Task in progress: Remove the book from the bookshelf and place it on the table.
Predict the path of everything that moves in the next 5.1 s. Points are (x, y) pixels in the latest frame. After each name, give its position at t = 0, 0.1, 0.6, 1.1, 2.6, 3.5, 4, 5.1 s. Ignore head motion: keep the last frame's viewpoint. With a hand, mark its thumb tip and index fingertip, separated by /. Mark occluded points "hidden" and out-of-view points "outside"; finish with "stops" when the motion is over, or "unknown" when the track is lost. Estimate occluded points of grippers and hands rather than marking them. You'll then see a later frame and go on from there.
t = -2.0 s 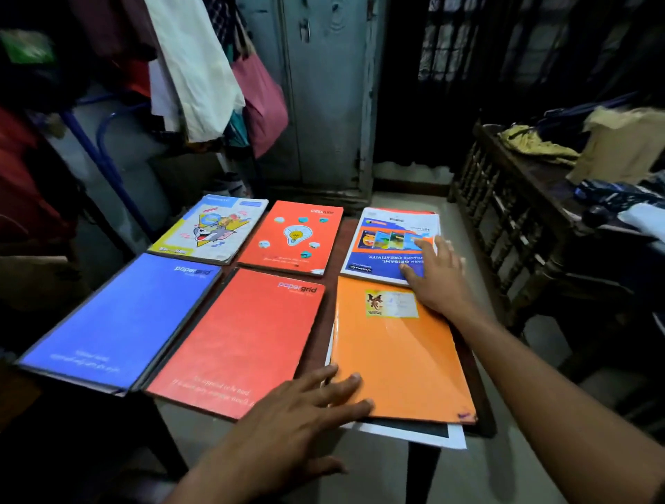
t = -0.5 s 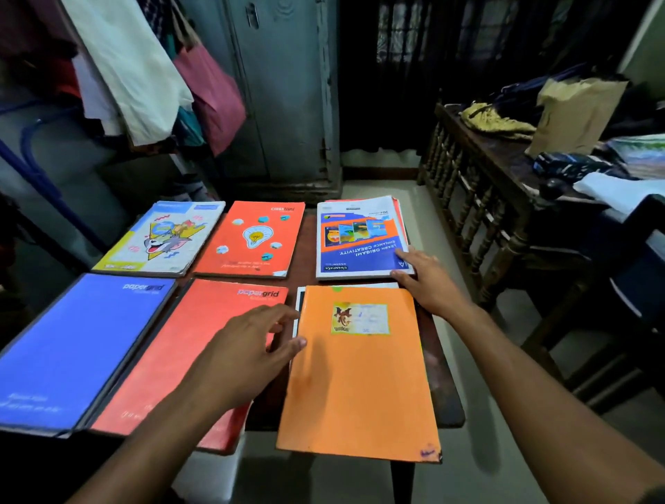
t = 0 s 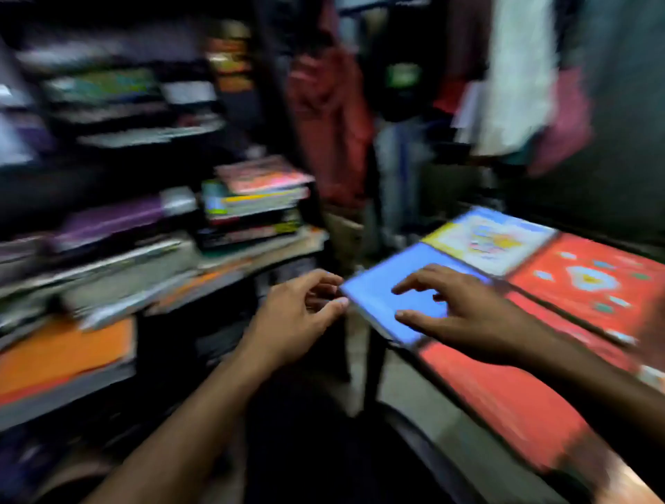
orange notebook with red edge: (57, 355) (57, 355) (57, 355) (54, 359) (317, 329) (354, 284) stops
purple checked notebook: hidden hidden hidden hidden (214, 364) (301, 337) (462, 342) (576, 389)
purple checked notebook: hidden hidden hidden hidden hidden hidden (354, 340) (444, 333)
left hand: (348, 303)/(345, 289) (239, 306)/(236, 293) (61, 436)/(25, 387) (31, 415)/(20, 388) (238, 346)/(252, 327) (261, 331)/(261, 311) (338, 326)/(342, 309) (377, 295)/(392, 286)
right hand: (396, 316)/(394, 295) (291, 314)/(295, 297) (155, 365)/(145, 321) (83, 340)/(119, 351) (352, 310)/(352, 307) (433, 304)/(449, 321) (516, 329)/(506, 330) (503, 329)/(503, 328)

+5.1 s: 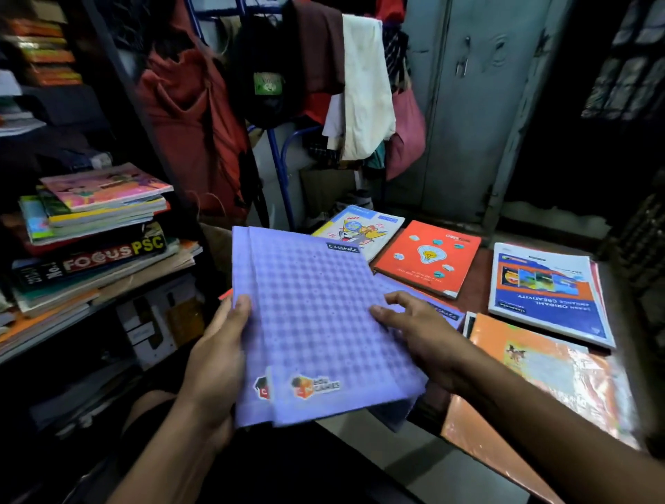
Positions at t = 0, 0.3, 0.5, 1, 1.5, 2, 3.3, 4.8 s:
purple checked notebook: (327, 322) (424, 246) (442, 254) stops
purple checked notebook: (247, 333) (307, 320) (312, 312) (327, 281) (359, 214) (359, 228) stops
left hand: (249, 299)/(266, 288) (282, 312)/(281, 290) (285, 314)/(284, 285) (300, 280)/(298, 256) (225, 287)/(209, 268) (130, 331)/(123, 316) outside outside
right hand: (367, 307)/(369, 306) (460, 247)/(463, 240) (464, 264)/(463, 258) (402, 246)/(401, 250) (377, 218)/(378, 222) (246, 268)/(245, 257) outside outside

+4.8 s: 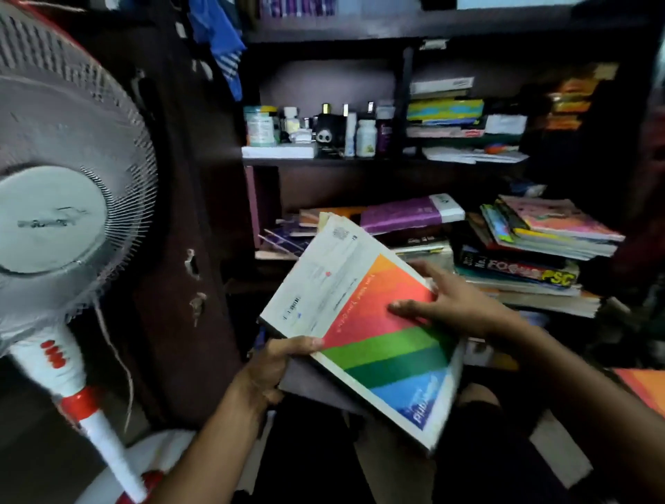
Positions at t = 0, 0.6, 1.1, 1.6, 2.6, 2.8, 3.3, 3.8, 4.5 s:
rainbow striped notebook: (369, 327) outside outside hidden hidden hidden hidden hidden hidden
grey patterned notebook: (312, 382) (594, 467) (643, 440) outside outside outside outside outside outside
lime green notebook: hidden (647, 312) outside outside outside outside outside outside outside
left hand: (326, 354)/(344, 325) outside outside outside outside outside outside outside outside
right hand: (392, 307)/(397, 270) outside outside unknown

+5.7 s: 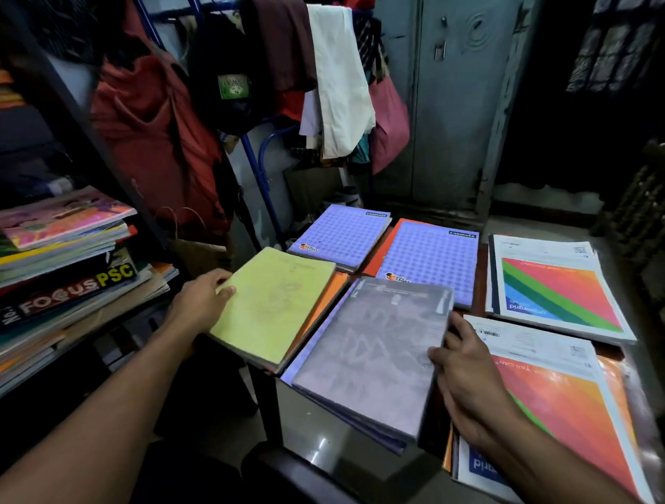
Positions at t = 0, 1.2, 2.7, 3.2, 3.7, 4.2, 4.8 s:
rainbow striped notebook: (551, 410) (551, 410) (553, 427) (532, 417) stops
grey patterned notebook: (379, 351) (401, 357) (389, 349) stops
left hand: (233, 285)/(233, 278) (387, 341)/(375, 297) outside/(517, 387) (550, 433)/(512, 335) (545, 337)/(515, 326) (532, 338)/(511, 310) (409, 280)/(389, 271)
right hand: (426, 359)/(422, 312) (437, 356)/(444, 317) (582, 379)/(611, 346) (611, 346)/(619, 318) (620, 345)/(606, 325) (618, 349)/(605, 325) (451, 307)/(450, 278)

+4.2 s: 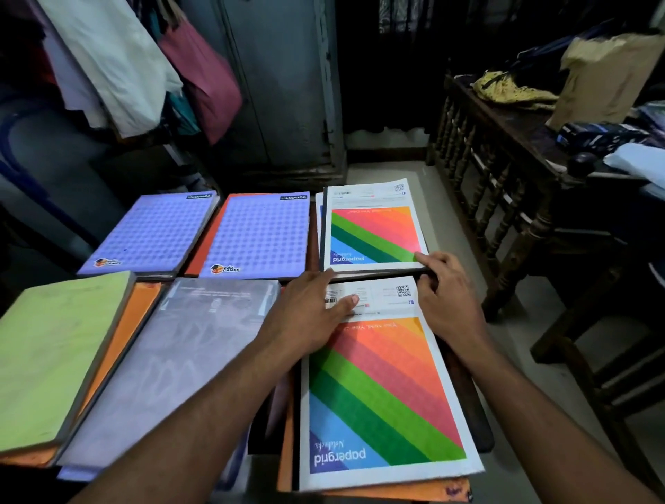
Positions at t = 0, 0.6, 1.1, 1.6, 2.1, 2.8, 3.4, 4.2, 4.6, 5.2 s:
purple checked notebook: (260, 235) (251, 233) (235, 231) (174, 274) stops
rainbow striped notebook: (372, 227) (344, 234) stops
left hand: (354, 295)/(338, 270) (231, 270)/(215, 264) (235, 273)/(207, 254) (5, 383)/outside unknown
right hand: (427, 276)/(417, 256) (287, 283)/(283, 251) (271, 278)/(269, 249) (54, 366)/(50, 338) unknown

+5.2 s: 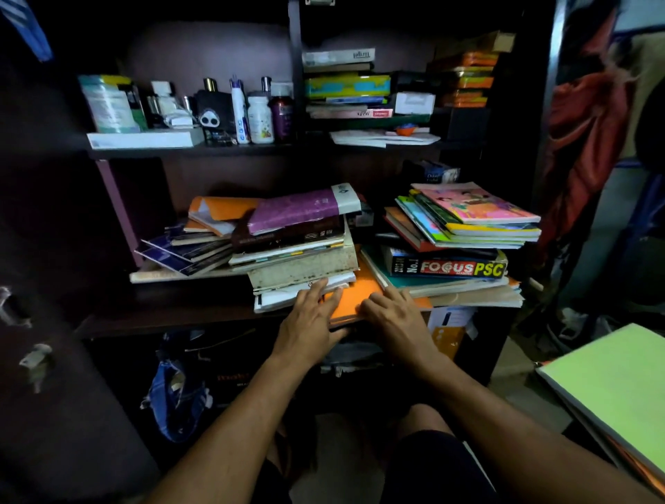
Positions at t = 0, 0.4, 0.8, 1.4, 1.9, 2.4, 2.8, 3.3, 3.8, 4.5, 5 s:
small orange notebook: (359, 294) (367, 302) (371, 307) (378, 300) (375, 300) (374, 288) (507, 298) outside outside outside outside
small orange notebook: hidden hidden hidden hidden hidden (338, 315) (432, 359) (645, 456) outside outside outside
left hand: (347, 326)/(340, 283) (334, 336)/(354, 292) (343, 334)/(358, 295) (339, 329)/(355, 296) (339, 328)/(330, 289) (330, 295)/(326, 279) (368, 334)/(356, 298) outside outside outside outside
right hand: (363, 324)/(365, 315) (363, 337)/(366, 324) (392, 358)/(385, 308) (404, 337)/(401, 306) (376, 324)/(358, 298) (403, 313)/(384, 292) (580, 268)/(573, 257) outside unknown

